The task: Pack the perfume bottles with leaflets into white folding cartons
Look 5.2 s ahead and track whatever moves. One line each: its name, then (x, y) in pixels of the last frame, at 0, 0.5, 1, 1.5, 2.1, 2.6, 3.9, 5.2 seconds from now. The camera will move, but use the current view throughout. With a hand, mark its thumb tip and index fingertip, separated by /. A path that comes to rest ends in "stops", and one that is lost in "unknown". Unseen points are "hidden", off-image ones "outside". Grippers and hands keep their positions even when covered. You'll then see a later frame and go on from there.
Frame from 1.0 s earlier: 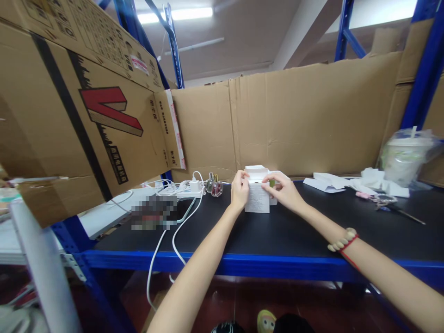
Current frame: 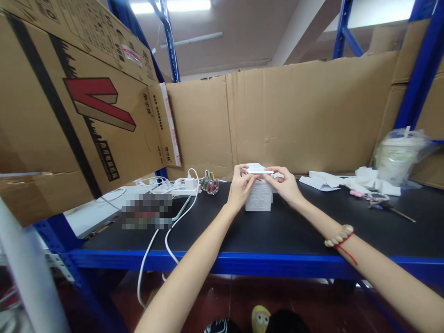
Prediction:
left hand: (257, 175)/(257, 180) (260, 179)/(257, 181) (263, 181)/(261, 184) (262, 180)/(256, 184) (251, 176)/(250, 183) (246, 174)/(246, 185) (235, 174)/(244, 182) (263, 204)/(248, 205)
right hand: (264, 175)/(265, 172) (270, 170)/(269, 173) (265, 175)/(258, 175) (263, 176)/(258, 177) (265, 177)/(263, 178) (268, 186)/(253, 174) (262, 191)/(271, 180) (267, 210)/(261, 190)

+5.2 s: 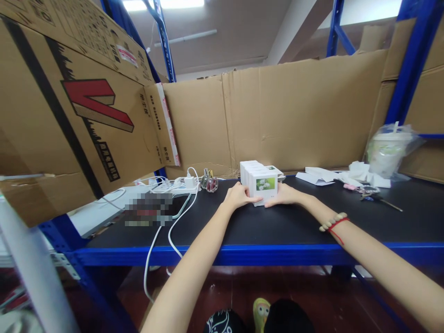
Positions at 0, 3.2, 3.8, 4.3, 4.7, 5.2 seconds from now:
white carton with flower picture: (275, 171) (276, 172) (287, 158) (254, 161) (249, 153) (248, 153)
right hand: (265, 206)/(259, 187) (281, 187)/(276, 180) (291, 168)/(289, 168) (263, 181)/(266, 178) (265, 172)/(268, 162) (265, 169)/(271, 167)

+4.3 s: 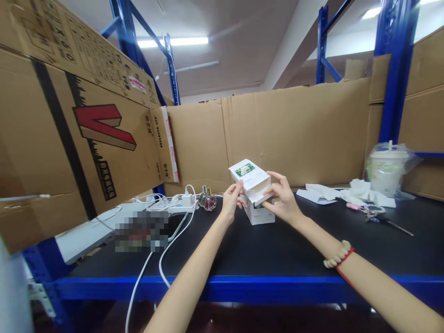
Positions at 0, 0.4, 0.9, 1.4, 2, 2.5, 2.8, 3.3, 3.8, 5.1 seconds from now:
white carton with flower picture: (250, 180) (245, 173) (245, 173) (246, 171) (247, 173) (248, 172) (248, 172) (246, 169) (244, 168) (249, 172)
left hand: (244, 178)/(244, 188) (241, 181)/(243, 185) (244, 182)/(245, 185) (249, 186)/(248, 185) (251, 188)/(249, 188) (248, 185)/(249, 189) (245, 181)/(248, 186) (242, 177)/(246, 183) (243, 178)/(245, 182) (247, 187)/(249, 180)
right hand: (261, 200)/(264, 198) (263, 191)/(266, 180) (262, 189)/(269, 185) (265, 187)/(274, 184) (267, 185)/(276, 177) (263, 188)/(263, 173) (261, 190)/(261, 173) (260, 190)/(269, 187) (263, 186)/(268, 186) (258, 193)/(259, 178)

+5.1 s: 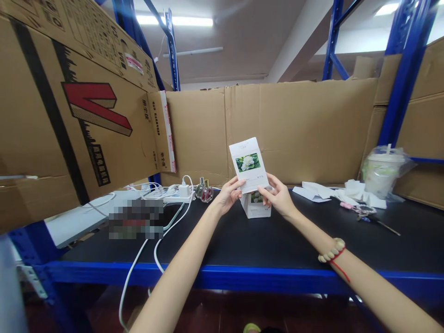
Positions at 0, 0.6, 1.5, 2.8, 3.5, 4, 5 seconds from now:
white carton with flower picture: (249, 166) (251, 166) (268, 172) (280, 166) (252, 177) (242, 192) (219, 185)
left hand: (246, 181)/(248, 174) (247, 182)/(249, 175) (255, 191)/(253, 172) (239, 181)/(239, 176) (256, 195)/(238, 168) (268, 197)/(252, 174) (231, 191)/(218, 190)
right hand: (257, 188)/(258, 173) (255, 188)/(260, 173) (263, 180)/(264, 181) (274, 178)/(271, 180) (244, 208)/(253, 199) (260, 194)/(254, 179) (289, 185)/(286, 179)

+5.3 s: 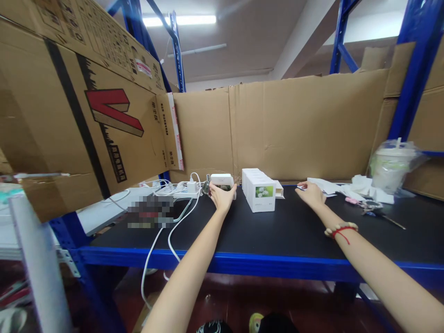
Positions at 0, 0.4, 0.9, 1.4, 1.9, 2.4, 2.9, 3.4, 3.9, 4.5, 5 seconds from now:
white carton with flower picture: (223, 183) (225, 180) (231, 179) (230, 188) (226, 185) (231, 184) (227, 179) (229, 181) (237, 196) (217, 185) (214, 186)
white folded paper insert: (305, 191) (307, 188) (310, 190) (300, 197) (298, 196) (297, 195) (297, 193) (300, 187) stops
left hand: (234, 187)/(214, 181) (235, 184)/(214, 172) (238, 176)/(218, 165) (215, 173)/(216, 178) (227, 176)/(210, 171) (238, 192)/(218, 178) (235, 183)/(221, 179) (228, 174)/(230, 179) (234, 186)/(227, 186) (209, 187)/(208, 177) (201, 188)/(201, 179)
right hand: (296, 190)/(294, 189) (304, 191)/(301, 186) (311, 194)/(309, 190) (296, 188)/(296, 187) unknown

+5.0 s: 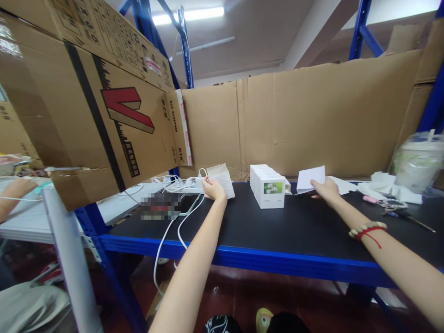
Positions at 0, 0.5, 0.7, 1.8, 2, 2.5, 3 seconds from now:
white folded paper insert: (311, 180) (317, 178) (318, 183) (265, 191) (265, 201) (271, 204) (275, 195)
left hand: (208, 183)/(209, 174) (213, 178)/(209, 174) (223, 175)/(214, 164) (244, 167)/(246, 166) (259, 175)/(254, 163) (268, 179)/(273, 172) (256, 173)/(265, 170)
right hand: (308, 180)/(309, 178) (317, 179)/(316, 174) (321, 184)/(319, 180) (268, 195)/(260, 175) (262, 206)/(253, 182) (257, 214)/(260, 171) (262, 208)/(266, 172)

